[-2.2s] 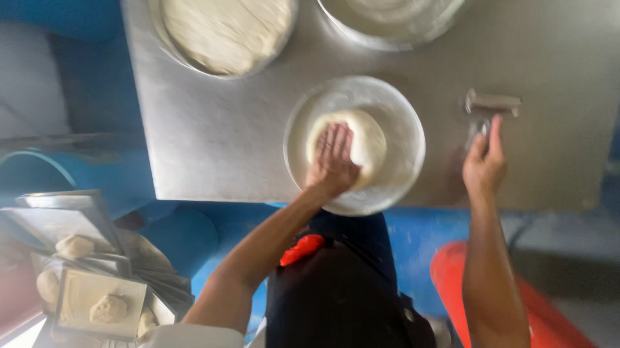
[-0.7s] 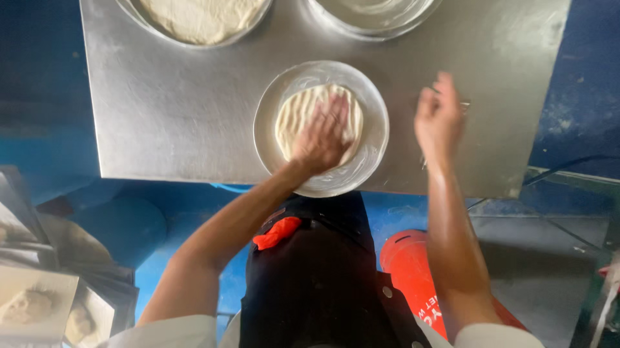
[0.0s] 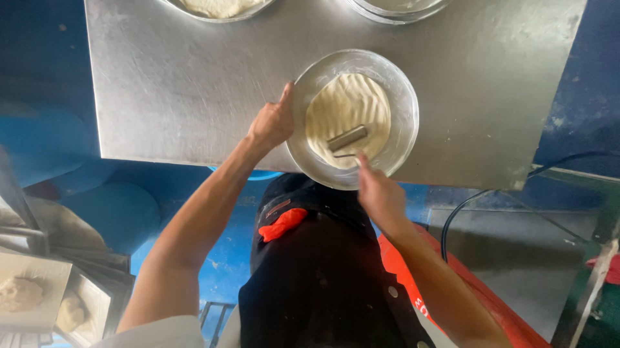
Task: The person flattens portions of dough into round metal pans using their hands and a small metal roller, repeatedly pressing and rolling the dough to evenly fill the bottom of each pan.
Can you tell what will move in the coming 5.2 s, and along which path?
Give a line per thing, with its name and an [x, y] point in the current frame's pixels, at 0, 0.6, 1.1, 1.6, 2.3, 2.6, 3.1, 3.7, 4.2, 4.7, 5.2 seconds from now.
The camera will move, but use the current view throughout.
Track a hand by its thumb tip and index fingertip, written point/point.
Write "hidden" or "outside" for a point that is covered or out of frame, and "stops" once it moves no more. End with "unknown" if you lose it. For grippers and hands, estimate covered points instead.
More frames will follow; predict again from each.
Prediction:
small metal dough roller: [351, 147] [333, 88] [342, 73] [342, 51] [364, 118] [358, 61] [323, 82] [363, 145] [345, 152] [327, 137] [313, 95]
round metal pan with dough: [352, 119] [344, 114] [345, 108] [337, 99] [341, 79] [340, 98] [328, 113] [304, 92] [296, 91] [292, 103] [292, 105]
left hand: [283, 119]/[288, 95] [289, 101]/[286, 72] [286, 104]/[285, 74] [282, 133]/[270, 97] [286, 129]/[267, 95] [288, 146]/[268, 114] [268, 111]/[264, 82] [258, 90]/[252, 60] [257, 98]/[247, 66] [259, 92]/[257, 63] [248, 85]/[248, 60]
right hand: [360, 174]/[362, 149] [336, 113]/[340, 86] [346, 103]/[350, 81] [346, 87]/[349, 66] [368, 132]/[372, 109] [363, 81]/[364, 65] [342, 100]/[335, 79] [379, 163]/[367, 137] [357, 164]/[351, 139] [354, 158]/[343, 136] [339, 112]/[324, 91]

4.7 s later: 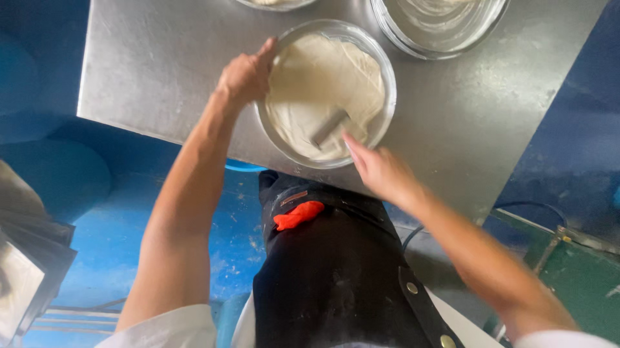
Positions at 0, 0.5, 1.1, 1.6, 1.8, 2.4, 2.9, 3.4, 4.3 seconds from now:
small metal dough roller: [335, 133] [334, 88] [317, 44] [318, 5] [312, 39] [370, 135] [411, 144] [438, 146] [455, 132]
round metal pan with dough: [325, 94] [334, 95] [334, 65] [327, 64] [325, 71] [364, 29] outside outside outside
round metal pan with dough: [439, 15] [439, 15] [439, 15] [439, 15] [439, 15] [439, 15] [439, 15] outside [352, 91]
left hand: [267, 71]/[272, 39] [258, 61]/[264, 33] [258, 69]/[253, 33] [262, 90]/[249, 58] [269, 85]/[253, 57] [279, 87]/[266, 74] outside outside [276, 110]/[266, 88]
right hand: [355, 159]/[347, 135] [351, 111]/[341, 87] [324, 60]/[320, 40] [321, 27]/[325, 5] [310, 64]/[316, 43] [370, 160]/[372, 139] [402, 167]/[405, 149] [427, 168]/[433, 152] [380, 87]/[399, 69]

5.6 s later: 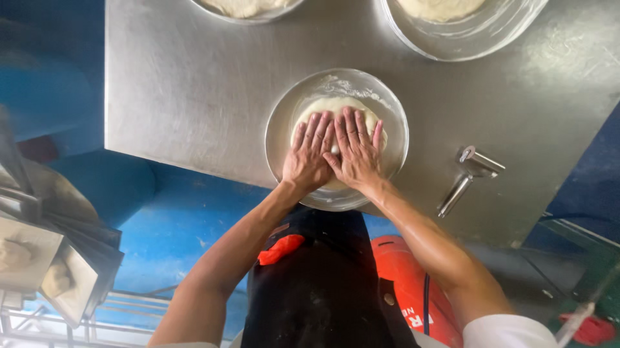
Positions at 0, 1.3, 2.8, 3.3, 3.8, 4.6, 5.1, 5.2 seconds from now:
small metal dough roller: [471, 174] [480, 165] [398, 119] [392, 144] [388, 144] [389, 102] [379, 157] [346, 105]
round metal pan with dough: [337, 139] [337, 139] [380, 146] [383, 136] [380, 133] [372, 131] [323, 116] [323, 118]
left hand: [338, 157]/[330, 124] [400, 172]/[395, 147] [317, 157]/[309, 118] [325, 163]/[309, 127] [318, 154]/[305, 118] [311, 148]/[303, 118] [271, 90]/[275, 66] [272, 87]/[276, 64]
right hand: [325, 157]/[340, 122] [461, 182]/[480, 168] [405, 138]/[405, 121] [395, 167]/[400, 144] [390, 168]/[394, 146] [390, 127]/[395, 107] [395, 165]/[382, 146] [372, 127]/[361, 107]

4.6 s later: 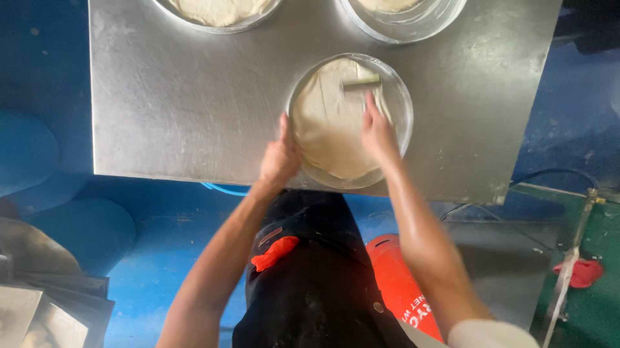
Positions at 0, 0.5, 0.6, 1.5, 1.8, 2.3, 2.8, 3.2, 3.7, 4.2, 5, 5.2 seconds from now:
small metal dough roller: [363, 90] [355, 138] [315, 88] [298, 144] [309, 164] [344, 153] [377, 168] [389, 180] [452, 153] [454, 131] [462, 139] [460, 132]
round metal pan with dough: [350, 121] [300, 111] [299, 112] [305, 107] [312, 92] [293, 114] [288, 121] [231, 9] outside stops
round metal pan with dough: [403, 12] [403, 12] [403, 12] [403, 12] [403, 12] [403, 12] [403, 12] [403, 12] [403, 12] [376, 56] [320, 77] [267, 136]
left hand: [292, 145]/[280, 116] [244, 90]/[245, 65] [244, 87]/[246, 63] [248, 95]/[246, 64] [255, 105]/[248, 69] [233, 84]/[240, 56] [223, 114]/[216, 91] [164, 40]/[149, 20] [353, 75]/[350, 89] [289, 107]/[291, 115] [202, 70]/[207, 63] [184, 129]/[191, 127]
right hand: [367, 115]/[369, 95] [378, 150]/[362, 133] [351, 115]/[338, 96] [337, 155]/[329, 133] [340, 177]/[334, 154] [375, 147]/[359, 131] [398, 177]/[393, 156] [388, 196]/[387, 180] [417, 187]/[426, 173] [424, 167]/[426, 159] [428, 152]/[437, 144] [435, 142]/[444, 137]

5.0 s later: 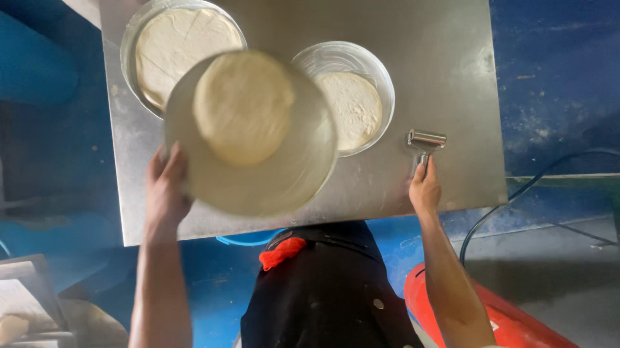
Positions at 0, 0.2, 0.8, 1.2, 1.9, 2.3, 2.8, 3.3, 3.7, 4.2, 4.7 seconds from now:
small metal dough roller: [425, 148] [422, 142] [362, 140] [362, 140] [362, 140] [425, 116] [432, 134] [432, 134] [432, 134] [434, 127] [289, 172]
round metal pan with dough: [250, 133] [228, 189] [260, 177] [254, 175] [246, 167] [254, 181] [254, 181] [254, 181] [254, 181] [279, 189] [288, 197]
left hand: [177, 150]/[184, 143] [180, 198]/[188, 195] [235, 194]/[223, 172] [236, 187]/[224, 164] [241, 181]/[231, 168] [306, 167]/[294, 138] [283, 174]/[269, 148] [275, 165]/[260, 138] [305, 200]/[294, 171] [255, 151]/[251, 138] [258, 188]/[256, 162]
right hand: [420, 166]/[430, 156] [425, 156]/[434, 148] [279, 118]/[291, 105] [252, 140]/[259, 126] [401, 129]/[410, 113] [435, 140]/[448, 126] [272, 177]/[275, 144] [285, 165]/[285, 132] [338, 177]/[335, 166] [430, 156]/[444, 133] [301, 195]/[298, 174]

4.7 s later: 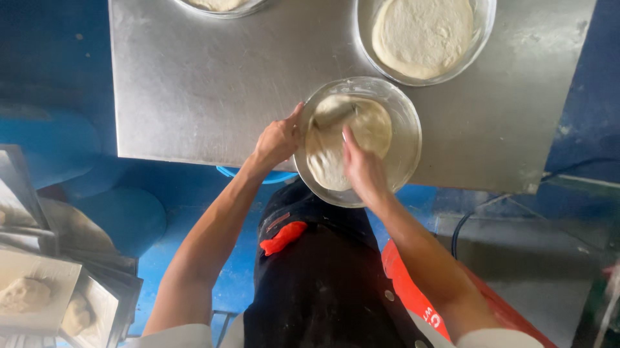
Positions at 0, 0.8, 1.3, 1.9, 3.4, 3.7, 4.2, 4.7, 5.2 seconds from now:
small metal dough roller: [338, 120] [356, 132] [343, 114] [408, 122] [385, 156] [352, 141] [315, 107] [403, 174] [440, 179]
round metal pan with dough: [357, 142] [351, 121] [333, 105] [385, 86] [340, 107] [342, 96] [350, 138] [353, 125] [353, 109]
left hand: [296, 131]/[298, 101] [303, 164]/[278, 132] [293, 152]/[266, 127] [324, 82]/[332, 108] [280, 128]/[268, 98] [284, 120]/[272, 87] [288, 133]/[291, 106] [278, 110]/[283, 118] [287, 87]/[290, 79]
right hand: [343, 148]/[345, 125] [361, 157]/[359, 134] [352, 144]/[350, 122] [411, 149]/[415, 128] [389, 168]/[387, 147] [358, 165]/[359, 143] [323, 118]/[318, 110] [411, 197]/[412, 178] [440, 201]/[444, 184]

